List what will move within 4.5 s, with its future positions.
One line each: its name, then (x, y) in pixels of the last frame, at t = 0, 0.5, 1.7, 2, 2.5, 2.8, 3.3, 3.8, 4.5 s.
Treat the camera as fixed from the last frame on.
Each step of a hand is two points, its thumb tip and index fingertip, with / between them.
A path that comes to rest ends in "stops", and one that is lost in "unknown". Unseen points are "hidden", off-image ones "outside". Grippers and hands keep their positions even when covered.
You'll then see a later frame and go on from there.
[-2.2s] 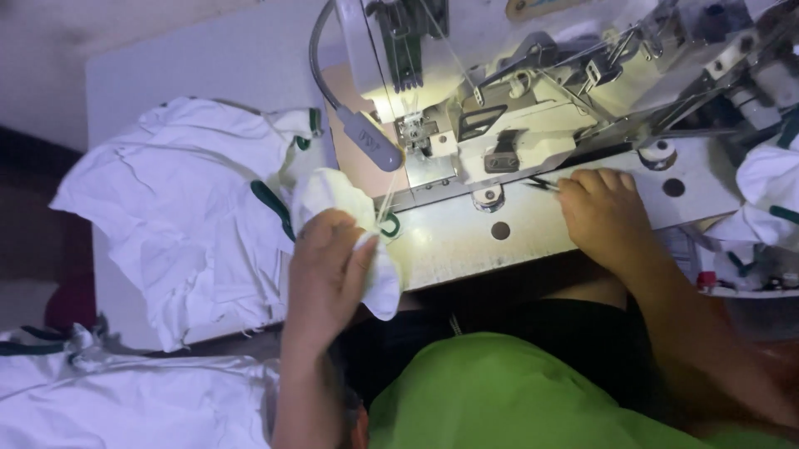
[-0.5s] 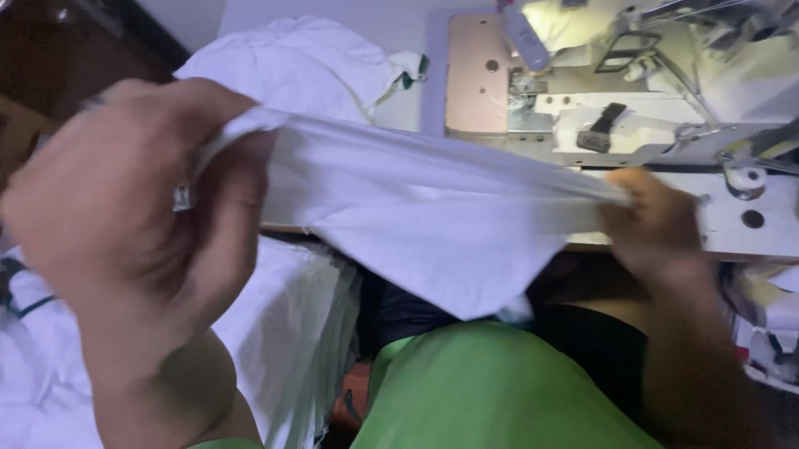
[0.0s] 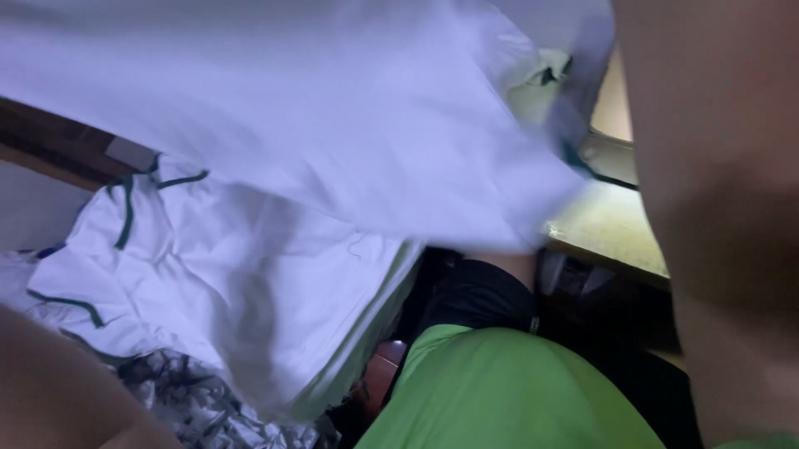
white T-shirt with green trim: (410, 191) (156, 201) (475, 148) stops
white T-shirt with green trim: (524, 69) (524, 69) (436, 32) (475, 76) (587, 210) (600, 167) (617, 154) (613, 142) (576, 193)

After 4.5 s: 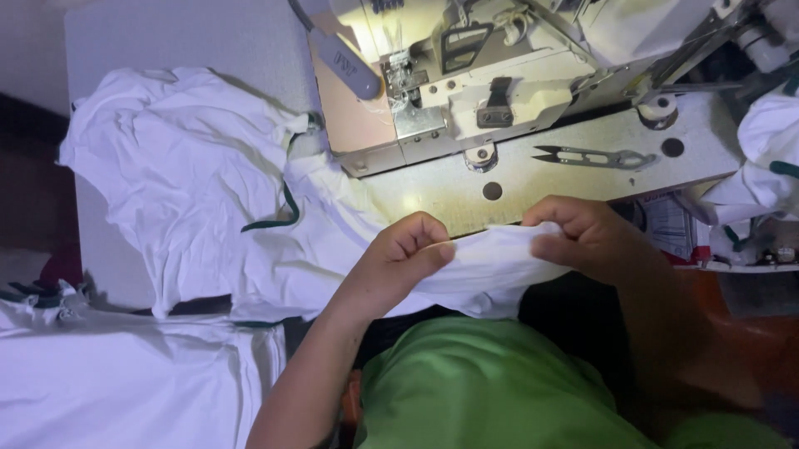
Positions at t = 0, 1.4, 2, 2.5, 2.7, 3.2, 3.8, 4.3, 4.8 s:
white T-shirt with green trim: (343, 243) (352, 267) (327, 253) (360, 197) (365, 179) (356, 171) (342, 180) (330, 179) (357, 237)
left hand: (449, 249)/(446, 249) (399, 386)/(408, 384) (335, 272)/(347, 286) (365, 70)/(367, 89) (368, 59)/(370, 72) (357, 51)/(365, 52) (352, 42)/(357, 40) (360, 258)/(333, 249) (424, 365)/(434, 346)
right hand: (536, 245)/(525, 232) (492, 363)/(477, 370) (449, 302)/(434, 300) (431, 164)/(425, 180) (424, 154)/(419, 166) (421, 145)/(419, 167) (413, 156)/(412, 176) (417, 180)/(391, 155) (419, 262)/(399, 243)

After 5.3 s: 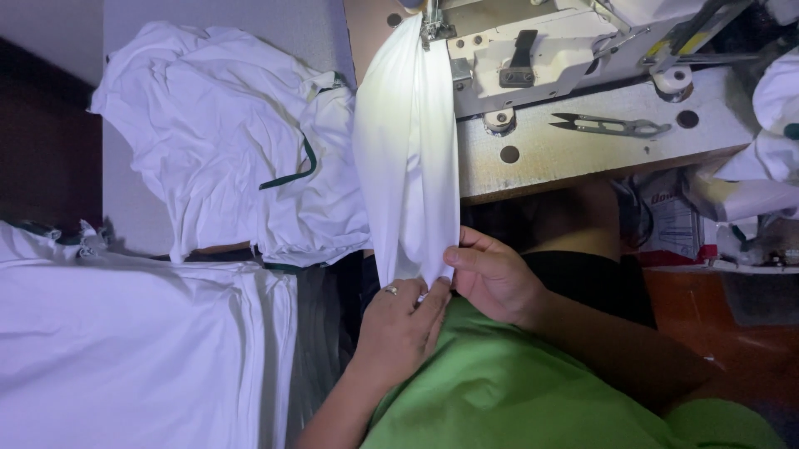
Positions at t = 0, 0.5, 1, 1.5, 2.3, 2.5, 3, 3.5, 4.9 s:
white T-shirt with green trim: (387, 175) (382, 177) (372, 177) (374, 167) (316, 44) (317, 45) (329, 114) (392, 143) (334, 50)
left hand: (445, 300)/(446, 278) (425, 301)/(426, 287) (431, 270)/(421, 247) (405, 247)/(408, 240) (245, 83)/(290, 67) (243, 118)/(293, 68) (397, 210)/(426, 224) (387, 58)/(386, 70) (354, 104)/(354, 81)
right hand: (447, 256)/(426, 233) (442, 261)/(438, 257) (429, 252)/(426, 256) (423, 252)/(420, 250) (454, 45)/(439, 16) (431, 46)/(409, 30) (439, 150)/(418, 130) (437, 211)/(432, 208) (413, 71)/(417, 89)

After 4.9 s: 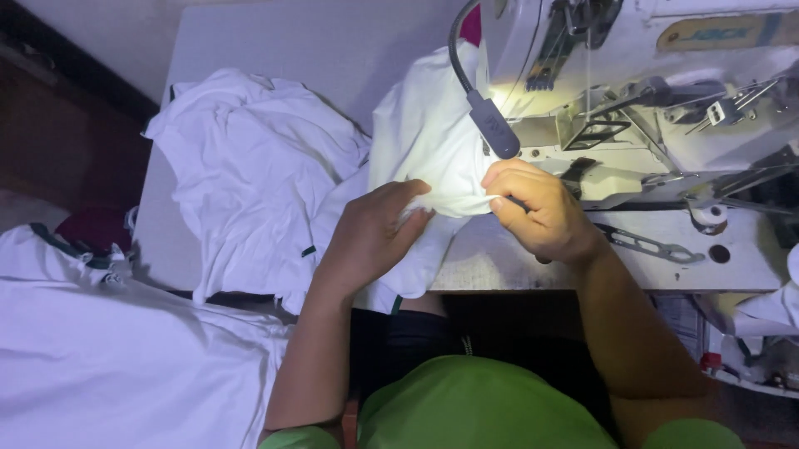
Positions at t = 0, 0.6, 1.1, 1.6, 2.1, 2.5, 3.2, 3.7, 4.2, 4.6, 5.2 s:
white T-shirt with green trim: (418, 162) (422, 161) (438, 173) (467, 190) (452, 207) (438, 176) (397, 200) (435, 254) (436, 258) (430, 263) (430, 268)
left hand: (428, 214)/(430, 190) (443, 225)/(445, 214) (420, 226)/(449, 237) (476, 258)/(514, 265) (458, 148)/(442, 126) (403, 95)/(414, 81) (414, 305)/(412, 298) (468, 380)/(481, 367) (452, 381)/(476, 363) (450, 382)/(468, 364) (453, 361)/(446, 334)
right hand: (491, 197)/(489, 209) (495, 198)/(498, 212) (494, 207)/(497, 212) (496, 251)/(489, 261) (492, 285)/(486, 277) (497, 213)/(488, 211) (499, 206)/(487, 202) (485, 338)/(470, 318) (474, 348)/(463, 338) (469, 347)/(462, 338) (463, 346)/(460, 337)

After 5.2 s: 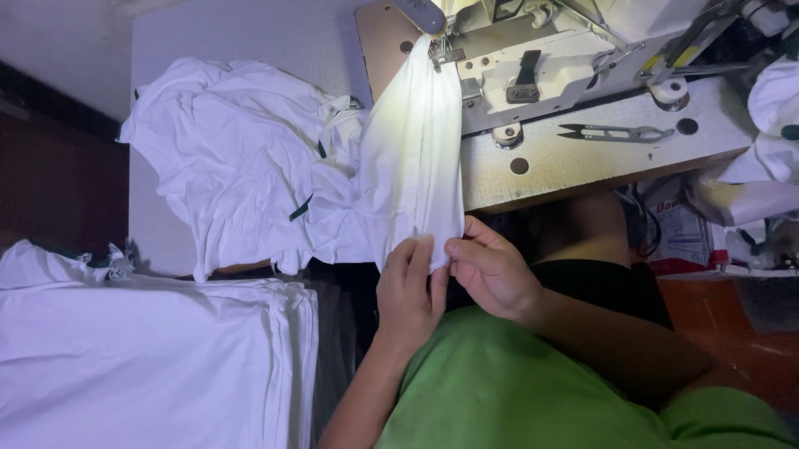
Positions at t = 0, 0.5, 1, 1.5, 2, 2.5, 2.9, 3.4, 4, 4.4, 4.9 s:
white T-shirt with green trim: (399, 175) (393, 175) (390, 176) (363, 165) (375, 108) (330, 114) (340, 122) (342, 126) (368, 63) (388, 121) (423, 144)
left hand: (442, 261)/(429, 236) (450, 275)/(440, 272) (432, 249)/(433, 235) (309, 114)/(320, 124) (351, 99)/(347, 131) (262, 36)/(271, 67) (276, 42)/(290, 59) (303, 58)/(297, 90) (398, 124)/(380, 151) (438, 228)/(453, 242) (424, 86)/(395, 70)
right hand: (445, 238)/(441, 232) (445, 242)/(443, 240) (436, 238)/(433, 242) (418, 240)/(438, 244) (454, 88)/(457, 61) (440, 74)/(429, 79) (436, 82)/(426, 70) (435, 79)/(431, 98) (456, 100)/(476, 120) (480, 195)/(481, 197) (483, 207)/(460, 204)

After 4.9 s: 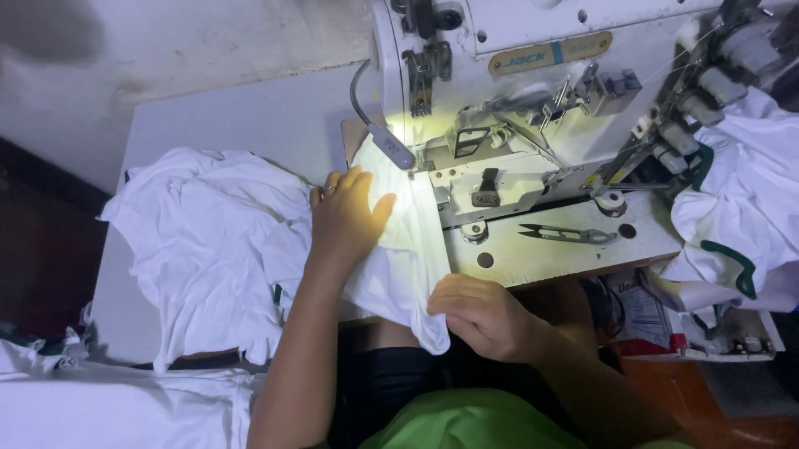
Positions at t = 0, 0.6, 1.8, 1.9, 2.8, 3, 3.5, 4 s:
white T-shirt with green trim: (393, 249) (363, 208) (329, 222) (326, 229) (299, 248) (300, 257) (310, 278) (392, 264)
left hand: (396, 196)/(372, 179) (324, 149)/(318, 150) (297, 316)/(285, 295) (296, 314)/(275, 309) (171, 262)/(170, 275) (150, 264)/(158, 264) (186, 253)/(190, 255) (384, 238)/(378, 238)
right hand: (444, 316)/(424, 310) (423, 239)/(405, 240) (403, 228)/(398, 230) (401, 231)/(398, 229) (406, 232)/(405, 235) (401, 237)/(407, 244) (380, 293)/(374, 296) (428, 338)/(424, 341)

